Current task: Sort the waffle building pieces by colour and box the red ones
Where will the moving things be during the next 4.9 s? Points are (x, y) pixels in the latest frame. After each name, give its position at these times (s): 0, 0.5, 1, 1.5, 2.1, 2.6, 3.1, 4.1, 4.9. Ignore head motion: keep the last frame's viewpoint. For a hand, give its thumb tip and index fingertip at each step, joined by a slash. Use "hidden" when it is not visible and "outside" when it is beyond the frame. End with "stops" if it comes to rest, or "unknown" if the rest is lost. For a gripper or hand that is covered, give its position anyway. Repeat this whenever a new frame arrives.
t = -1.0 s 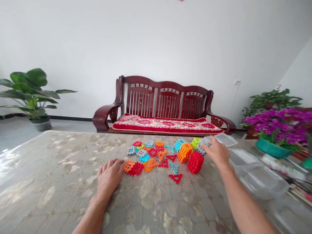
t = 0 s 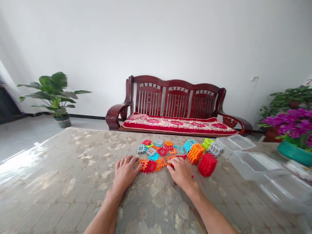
grey square waffle piece: (159, 143) (159, 143) (158, 142) (163, 148) hidden hidden hidden (166, 153) (166, 153)
blue square waffle piece: hidden hidden hidden (158, 145) (158, 148) (162, 152) (161, 151) (191, 140) (190, 140)
right hand: (169, 166)/(167, 165) (163, 154)/(160, 149) (158, 145)/(157, 139) (168, 149)/(161, 146) (158, 147)/(156, 141) (169, 152)/(164, 151) (161, 153)/(161, 147) (189, 139)/(194, 134) (187, 142)/(192, 138)

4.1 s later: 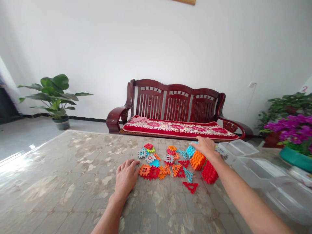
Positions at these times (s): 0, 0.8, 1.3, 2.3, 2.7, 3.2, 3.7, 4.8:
blue square waffle piece: hidden hidden hidden hidden hidden (144, 153) (143, 156) (158, 162)
left hand: (137, 167)/(139, 163) (137, 167)/(140, 163) (137, 168)/(139, 163) (139, 170)/(143, 165) (136, 167)/(140, 163) (129, 164)/(131, 157) stops
right hand: (192, 143)/(197, 138) (190, 147)/(195, 142) (192, 148)/(195, 143) (154, 159)/(155, 155) (153, 159)/(152, 153) (149, 156)/(148, 154) (143, 159)/(143, 155) (165, 160)/(162, 157)

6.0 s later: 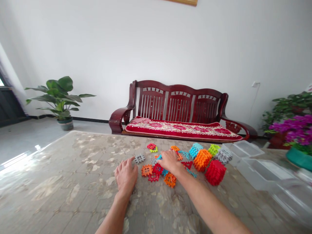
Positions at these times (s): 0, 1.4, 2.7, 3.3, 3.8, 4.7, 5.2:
blue square waffle piece: (159, 158) (196, 146) (198, 145) (198, 145) hidden hidden hidden
blue square waffle piece: (165, 172) (165, 172) (179, 163) (177, 162) (197, 140) (199, 145) (199, 145)
right hand: (160, 161)/(162, 158) (195, 141)/(198, 140) (182, 158)/(179, 154) (176, 165)/(177, 160) (195, 142)/(197, 137) (171, 154)/(170, 151) (178, 153)/(173, 150)

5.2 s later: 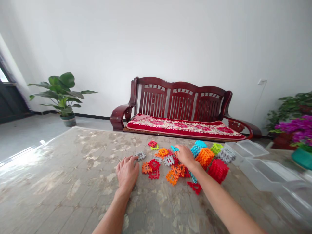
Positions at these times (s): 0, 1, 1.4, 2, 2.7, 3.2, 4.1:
blue triangle waffle piece: hidden (177, 162) (175, 162) (177, 158) (200, 142) stops
blue triangle waffle piece: (194, 178) (194, 178) (194, 178) (194, 178) (194, 178) (194, 176) (188, 170)
right hand: (179, 151)/(174, 148) (188, 162)/(184, 162) (177, 166)/(176, 158) (178, 161)/(175, 155) (202, 144)/(202, 139) (195, 172)/(192, 169) (201, 173)/(191, 166)

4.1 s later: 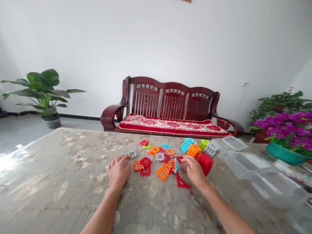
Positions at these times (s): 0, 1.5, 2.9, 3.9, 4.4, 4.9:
blue triangle waffle piece: (176, 165) (177, 163) (190, 138) hidden hidden (189, 140)
right hand: (189, 167)/(180, 162) (177, 167)/(176, 160) (192, 140)/(191, 133) unknown

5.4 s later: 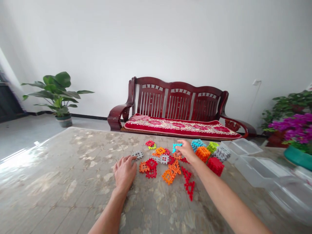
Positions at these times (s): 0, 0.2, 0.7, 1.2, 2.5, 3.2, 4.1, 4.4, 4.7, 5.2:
blue triangle waffle piece: (176, 147) (175, 156) (174, 158) (189, 138) (196, 140) (198, 142) stops
red square waffle piece: (150, 143) (150, 143) (150, 143) (150, 143) (150, 143) (150, 143) (162, 150) stops
left hand: (133, 163)/(136, 158) (133, 163)/(136, 158) (133, 163)/(136, 158) (133, 163)/(136, 158) (133, 163)/(136, 158) (142, 157)/(141, 151) (162, 153)/(163, 150) (150, 158)/(149, 153) (155, 161)/(152, 156) (173, 197)/(165, 164)
right hand: (176, 147)/(175, 143) (177, 157)/(174, 153) (180, 160)/(177, 161) (195, 143)/(195, 141) (194, 146)/(191, 145) (187, 164)/(181, 162) (183, 165)/(178, 162) (184, 166)/(179, 163) (182, 167)/(178, 162) (184, 165)/(180, 159)

